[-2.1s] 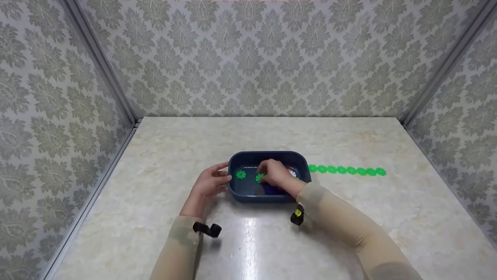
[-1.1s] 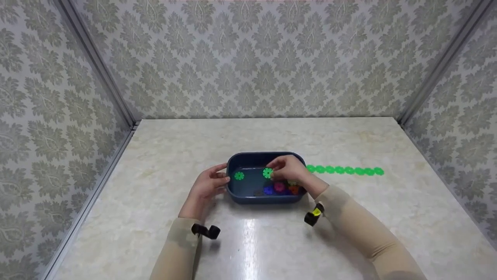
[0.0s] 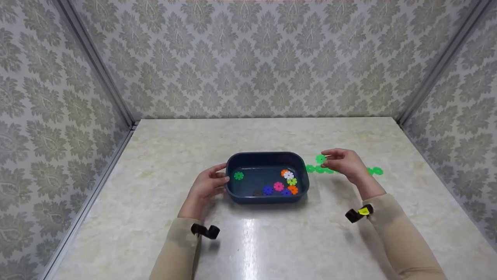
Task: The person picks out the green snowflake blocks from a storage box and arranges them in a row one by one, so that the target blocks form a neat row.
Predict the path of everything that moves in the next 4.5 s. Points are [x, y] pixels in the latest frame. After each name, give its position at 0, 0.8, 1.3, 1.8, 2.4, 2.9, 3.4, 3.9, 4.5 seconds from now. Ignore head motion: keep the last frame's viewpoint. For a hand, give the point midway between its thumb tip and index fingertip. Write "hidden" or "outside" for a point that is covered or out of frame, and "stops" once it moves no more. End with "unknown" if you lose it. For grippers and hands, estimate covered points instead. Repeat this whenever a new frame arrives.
green snowflake block: [321, 159] [353, 158] [372, 161] [386, 167] [388, 170] stops
right hand: [318, 156] [352, 155] [370, 159] [382, 165] [386, 168] [386, 166] [380, 155] [356, 141] [305, 140]

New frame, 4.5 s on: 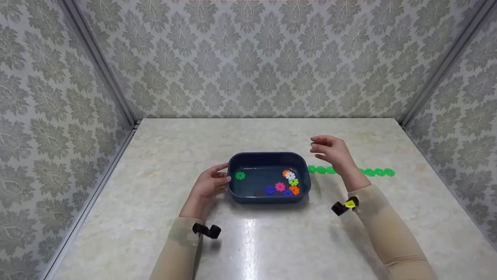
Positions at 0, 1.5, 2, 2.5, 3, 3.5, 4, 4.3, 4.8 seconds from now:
green snowflake block: [240, 176] [240, 176] [241, 179] [241, 182] [238, 185] [239, 185] [240, 185] [245, 183] [255, 174]
right hand: [307, 141] [237, 168] [236, 175] [237, 179] [238, 181] [236, 183] [237, 183] [242, 181] [253, 173]

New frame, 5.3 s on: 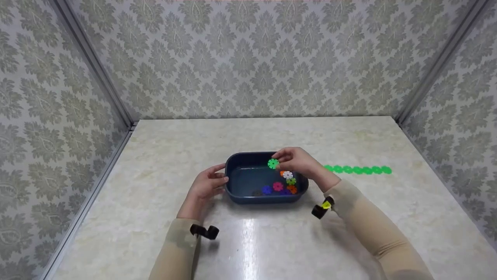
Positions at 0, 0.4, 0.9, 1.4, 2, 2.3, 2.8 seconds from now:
green snowflake block: [273, 164] [292, 160] [320, 158] [347, 156] [376, 159] [387, 160] [398, 167]
right hand: [270, 163] [288, 159] [316, 156] [344, 154] [371, 156] [382, 158] [393, 165]

